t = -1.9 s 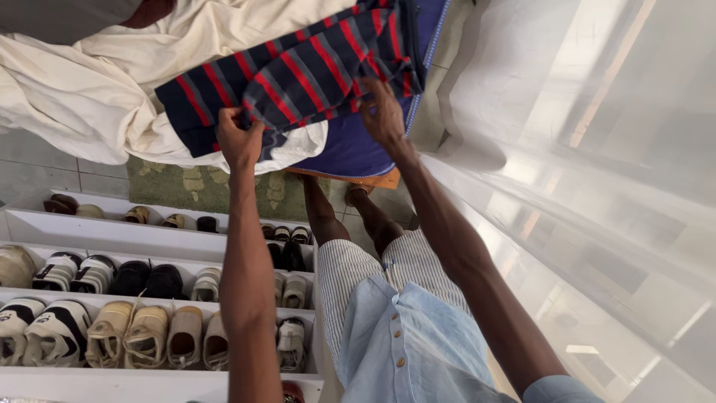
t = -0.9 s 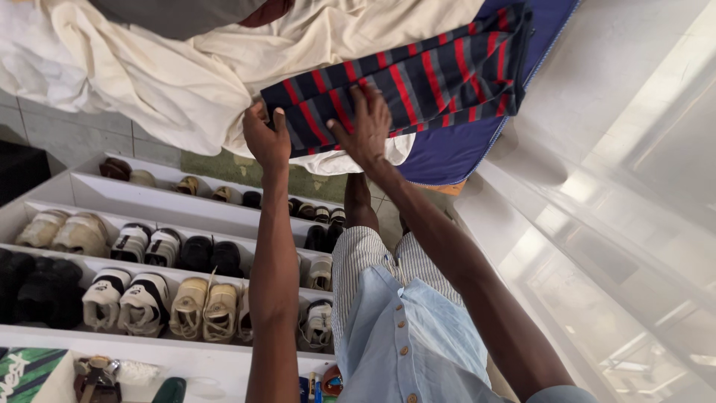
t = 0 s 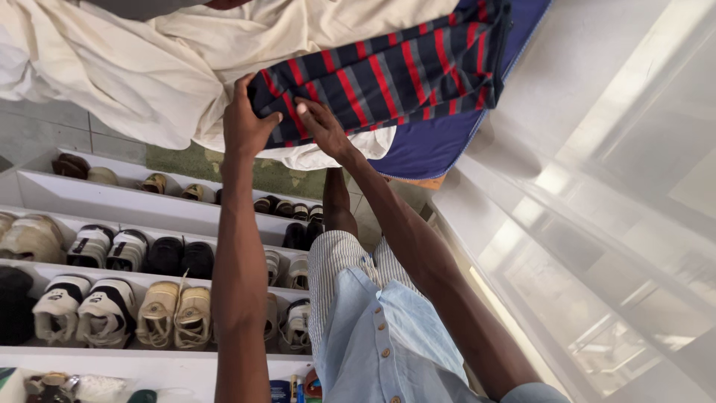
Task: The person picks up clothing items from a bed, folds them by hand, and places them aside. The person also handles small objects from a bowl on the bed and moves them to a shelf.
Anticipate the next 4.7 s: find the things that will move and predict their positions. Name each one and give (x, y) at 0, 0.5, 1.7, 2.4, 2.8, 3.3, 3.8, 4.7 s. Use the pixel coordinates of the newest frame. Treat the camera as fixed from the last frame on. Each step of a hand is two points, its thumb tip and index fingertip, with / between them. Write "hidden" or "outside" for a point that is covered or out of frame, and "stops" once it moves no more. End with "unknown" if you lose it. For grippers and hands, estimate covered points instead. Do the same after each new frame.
navy and red striped sweater: (380, 78) (415, 75) (465, 74) (514, 91) (477, 114) (489, 42) (493, 16) (493, 16)
left hand: (286, 116)/(258, 79) (357, 96)/(342, 71) (454, 109)/(444, 81) (519, 144)/(535, 105) (485, 136)/(463, 118) (474, 63)/(451, 27) (405, 166)/(395, 152) (239, 201)/(232, 176)
right hand: (303, 113)/(303, 99) (428, 91)/(384, 85) (478, 96)/(489, 89) (531, 97)/(505, 85) (500, 114)/(479, 93) (541, 95)/(507, 75) (477, 139)/(443, 128) (288, 156)/(274, 122)

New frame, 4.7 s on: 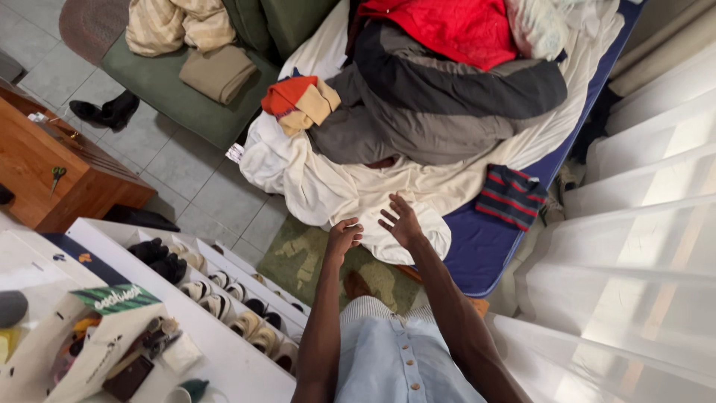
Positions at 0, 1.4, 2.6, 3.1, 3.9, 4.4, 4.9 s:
orange, beige and blue sweater: (300, 103) (298, 98) (367, 131) (400, 191) (491, 194) (414, 206) (406, 214)
left hand: (361, 226)/(359, 219) (296, 103)/(287, 109) (368, 126)/(369, 110) (398, 156)/(401, 157) (483, 124)/(487, 128) (355, 159)/(358, 160) (318, 244)/(324, 243)
right hand: (400, 195)/(391, 195) (311, 107)/(312, 109) (393, 146)/(389, 150) (436, 219)/(442, 219) (477, 267)/(475, 265) (330, 215)/(341, 216) (351, 244)/(361, 239)

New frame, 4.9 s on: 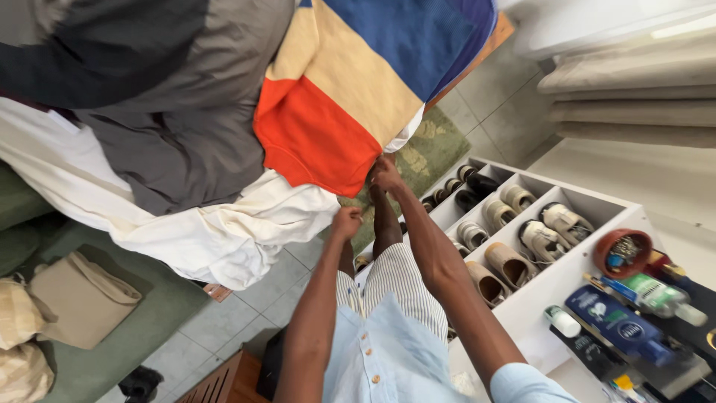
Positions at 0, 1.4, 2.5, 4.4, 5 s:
orange, beige and blue sweater: (352, 84) (358, 75) (342, 69) (341, 66) (342, 60)
left hand: (363, 213)/(362, 204) (348, 167)/(350, 174) (305, 145)/(315, 131) (278, 102)/(269, 103) (281, 84)/(262, 84)
right hand: (371, 172)/(367, 154) (434, 65)/(449, 66) (356, 153)/(347, 147) outside outside

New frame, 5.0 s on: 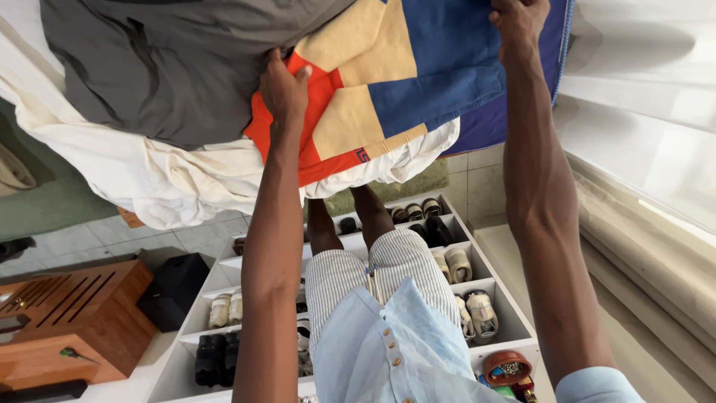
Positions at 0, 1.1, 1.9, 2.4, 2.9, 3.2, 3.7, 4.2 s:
orange, beige and blue sweater: (380, 78) (373, 105) (371, 107) (388, 101) (392, 102) (387, 101) (354, 111) (301, 128)
left hand: (304, 67)/(283, 54) (335, 140)/(343, 130) (300, 125)/(304, 102) (393, 127)/(377, 87) (451, 108)/(436, 64) (413, 78)/(418, 67) (405, 104)/(392, 81) (326, 132)/(315, 116)
right hand: outside (467, 50)/(458, 57) (509, 52)/(512, 37) (463, 40)/(470, 42) (481, 58)/(505, 44) (451, 94)/(462, 74) (425, 89)/(445, 77) (345, 162)/(348, 127)

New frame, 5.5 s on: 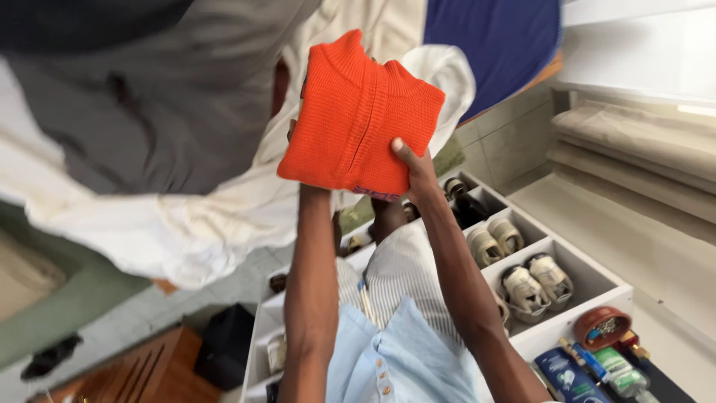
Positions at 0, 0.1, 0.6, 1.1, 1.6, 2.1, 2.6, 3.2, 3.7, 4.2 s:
orange, beige and blue sweater: (360, 121) (402, 88) outside outside outside stops
left hand: (291, 122)/(328, 102) (306, 94)/(346, 81) outside outside (338, 124)/(330, 114) (217, 184)/(214, 163) outside outside (145, 16)/(151, 21) (285, 261)/(284, 257)
right hand: (400, 142)/(393, 126) (431, 115)/(430, 96) unknown

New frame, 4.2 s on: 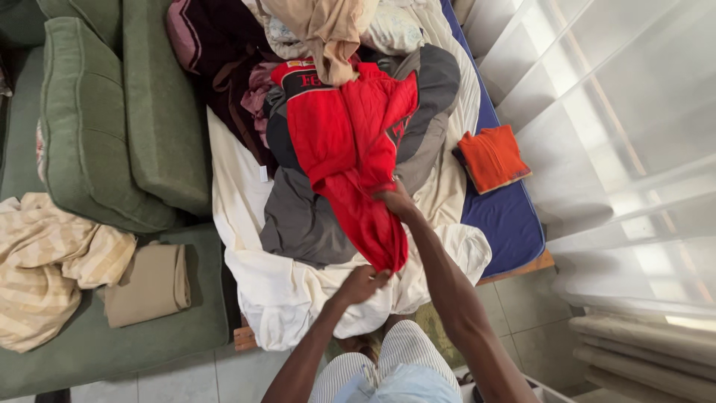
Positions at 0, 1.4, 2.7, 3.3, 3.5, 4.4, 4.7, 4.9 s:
red jacket: (352, 146) (437, 204) (448, 225) stops
grey and black comforter: (324, 196) (324, 196) (325, 208) (275, 210) (227, 182) (97, 244) (60, 252) (60, 252)
left hand: (387, 271)/(382, 277) (392, 206)/(392, 204) (287, 294)/(293, 279) (173, 288)/(167, 285) (63, 320)/(52, 317) (47, 317)/(4, 298) (99, 300)/(80, 272) (153, 298)/(150, 276)
right hand: (375, 194)/(372, 182) (399, 181)/(436, 152) (361, 184)/(344, 190) (260, 164)/(259, 159) (222, 158)/(227, 152) (95, 247)/(119, 234) (143, 234)/(171, 226) (209, 242)/(226, 237)

